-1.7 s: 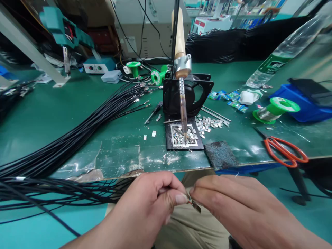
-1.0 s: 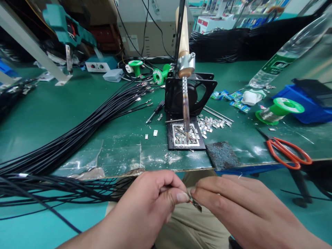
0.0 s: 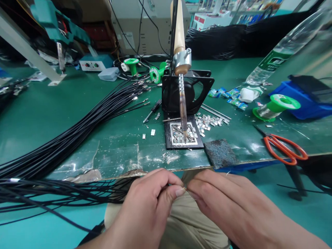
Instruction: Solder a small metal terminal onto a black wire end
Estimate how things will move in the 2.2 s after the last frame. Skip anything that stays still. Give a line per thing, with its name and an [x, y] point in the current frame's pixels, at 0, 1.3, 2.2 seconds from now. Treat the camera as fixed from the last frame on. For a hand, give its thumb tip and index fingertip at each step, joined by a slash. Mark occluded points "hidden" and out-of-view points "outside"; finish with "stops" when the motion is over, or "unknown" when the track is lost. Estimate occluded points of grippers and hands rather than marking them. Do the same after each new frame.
small metal terminal: [186, 189] [185, 180] [184, 182]
black wire: [52, 212] [59, 207] [58, 207]
left hand: [176, 184]/[181, 199] [184, 176]/[181, 186] [184, 183]/[179, 187]
right hand: [218, 201]/[190, 198] [187, 175]/[186, 190] [185, 175]/[189, 194]

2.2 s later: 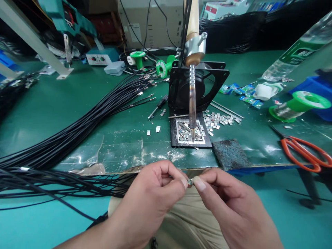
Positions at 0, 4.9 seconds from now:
small metal terminal: [190, 183] [194, 145]
black wire: [60, 201] [105, 165]
left hand: [190, 184]/[184, 188] [199, 145]/[189, 151]

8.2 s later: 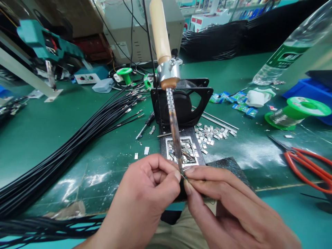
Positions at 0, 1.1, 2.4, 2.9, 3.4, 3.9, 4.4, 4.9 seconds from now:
small metal terminal: [183, 175] [183, 183] [188, 205] [186, 211] [185, 206] [184, 204] [184, 203] [186, 195]
black wire: [54, 239] outside outside outside outside outside outside outside
short piece of solder wire: [186, 181] [186, 189] [192, 209] [190, 214] [189, 212] [189, 209] [188, 208] [189, 199]
left hand: [182, 176]/[178, 182] [183, 188]/[176, 194] [186, 202]/[179, 217] [181, 208]/[180, 226] [181, 203]/[175, 218] [185, 205]/[177, 214] [183, 202]/[178, 213] [184, 199]/[180, 203]
right hand: [193, 185]/[188, 190] [192, 198]/[190, 203] [201, 224]/[203, 238] [199, 227]/[198, 242] [196, 218]/[195, 230] [197, 214]/[194, 229] [196, 212]/[193, 225] [198, 209]/[196, 220]

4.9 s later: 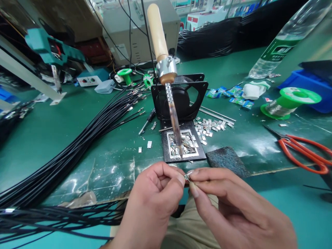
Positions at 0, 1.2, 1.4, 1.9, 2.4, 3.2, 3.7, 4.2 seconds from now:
small metal terminal: [187, 177] [184, 160] [184, 160] [184, 161] [186, 167] [192, 183] [194, 193] [185, 189]
black wire: [67, 233] [74, 212] [75, 212] [75, 212] [72, 215] [58, 233] outside outside
short piece of solder wire: [190, 181] [187, 164] [188, 164] [188, 165] [190, 173] [199, 191] hidden hidden
dark square pad: [227, 161] [227, 161] [227, 161] [227, 161] [227, 161] [227, 161] [225, 164] [215, 176]
left hand: [185, 181]/[181, 184] [181, 160]/[178, 166] [182, 160]/[179, 166] [182, 160]/[177, 167] [183, 170]/[180, 176] [189, 183]/[184, 197] [187, 190]/[183, 205] [183, 187]/[176, 201]
right hand: [198, 188]/[196, 196] [191, 168]/[188, 172] [192, 170]/[191, 175] [195, 170]/[191, 177] [196, 179]/[195, 185] [211, 195]/[211, 199] [234, 157]/[237, 160] [226, 173]/[228, 176]

